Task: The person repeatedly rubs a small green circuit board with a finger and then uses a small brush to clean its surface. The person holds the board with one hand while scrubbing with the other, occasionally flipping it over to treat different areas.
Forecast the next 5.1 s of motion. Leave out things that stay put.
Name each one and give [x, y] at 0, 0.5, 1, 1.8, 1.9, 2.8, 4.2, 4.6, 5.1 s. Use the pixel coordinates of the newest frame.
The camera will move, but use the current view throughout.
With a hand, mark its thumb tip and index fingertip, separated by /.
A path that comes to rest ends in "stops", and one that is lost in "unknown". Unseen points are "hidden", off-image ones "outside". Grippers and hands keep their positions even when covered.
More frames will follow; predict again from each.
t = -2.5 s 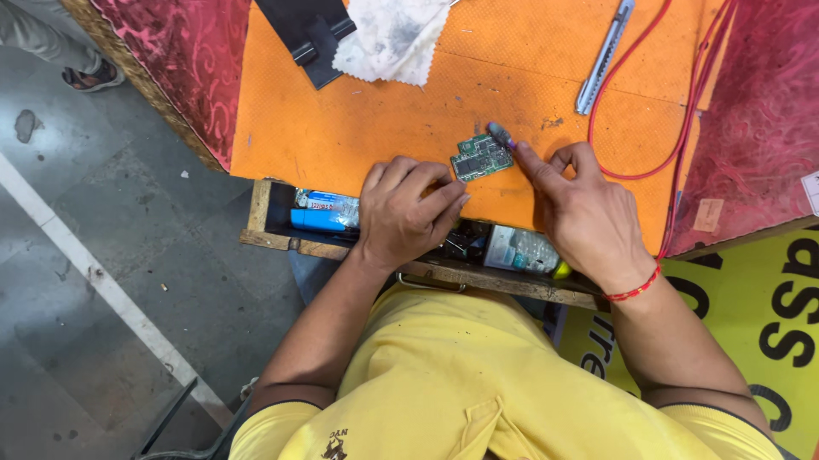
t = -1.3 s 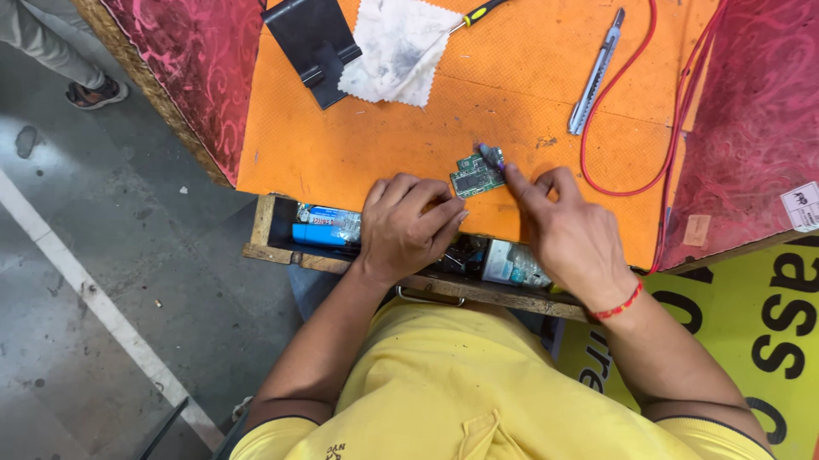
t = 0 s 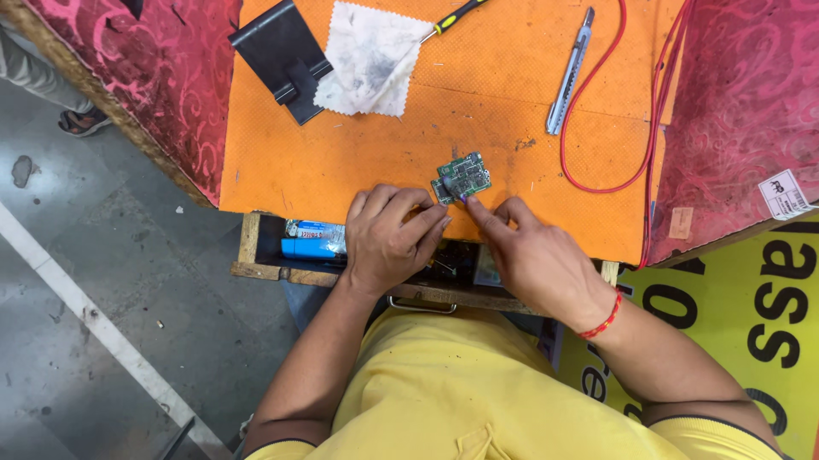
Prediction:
small purple toothbrush: [456, 190] [459, 190] [458, 179] [470, 169] [449, 200] [472, 201] [466, 198] [475, 166] [474, 179]
left hand: [447, 218]/[442, 213] [445, 222]/[442, 216] [445, 221]/[440, 216] [445, 224]/[441, 216] [445, 223]/[441, 216] [447, 214]/[427, 189] stops
right hand: [490, 234]/[471, 193] [500, 229]/[469, 188] [500, 233]/[473, 195] [504, 225]/[478, 184] [502, 231]/[473, 192] [506, 232]/[480, 190] [512, 229]/[482, 193] [512, 221]/[484, 186] [500, 231]/[481, 192]

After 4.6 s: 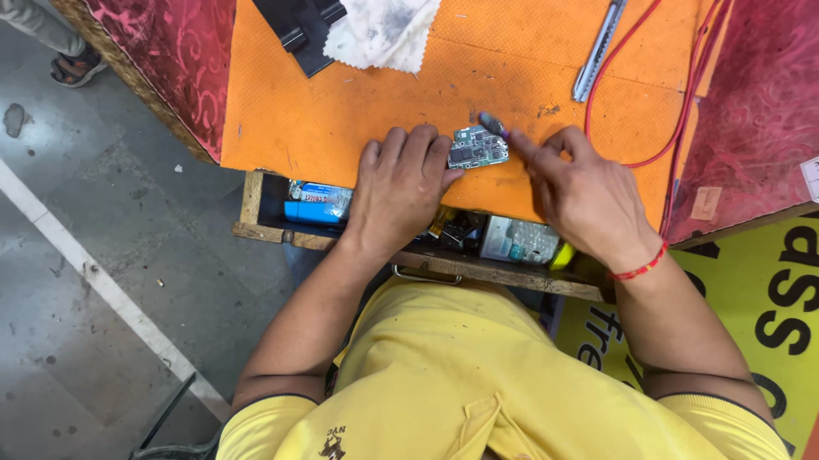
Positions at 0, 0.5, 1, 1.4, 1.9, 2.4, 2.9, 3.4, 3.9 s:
small purple toothbrush: [498, 128] [496, 142] [495, 155] [486, 128] [504, 122] [490, 128] [486, 137] [478, 160] [479, 160]
left hand: [462, 177]/[447, 144] [466, 176]/[445, 146] [469, 193]/[459, 170] [464, 189]/[459, 181] stops
right hand: [533, 189]/[507, 150] [520, 199]/[503, 156] [517, 198]/[503, 157] [518, 192]/[494, 154] [531, 190]/[511, 145] [511, 193]/[496, 148] [518, 189]/[498, 145] [513, 213]/[494, 167] [525, 208]/[499, 164]

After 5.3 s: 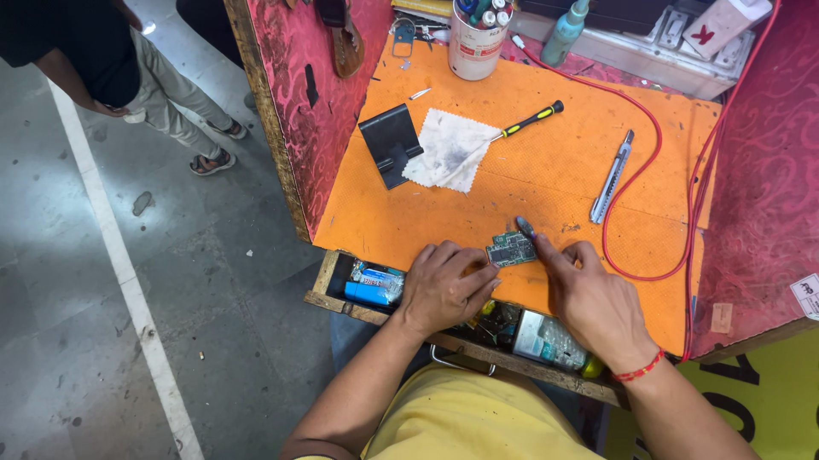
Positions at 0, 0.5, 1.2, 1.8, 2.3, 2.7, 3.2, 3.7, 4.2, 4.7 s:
small purple toothbrush: [527, 230] [531, 240] [514, 241] [507, 264] [516, 266] [523, 237] [519, 248] [517, 245] [521, 250] [523, 253]
right hand: [550, 287]/[533, 248] [554, 296]/[538, 257] [540, 297]/[517, 259] [538, 309]/[524, 268] [537, 313]/[522, 270] [539, 295]/[529, 256] [541, 309]/[526, 265] [539, 300]/[525, 261] [540, 304]/[527, 267] [543, 313]/[528, 272]

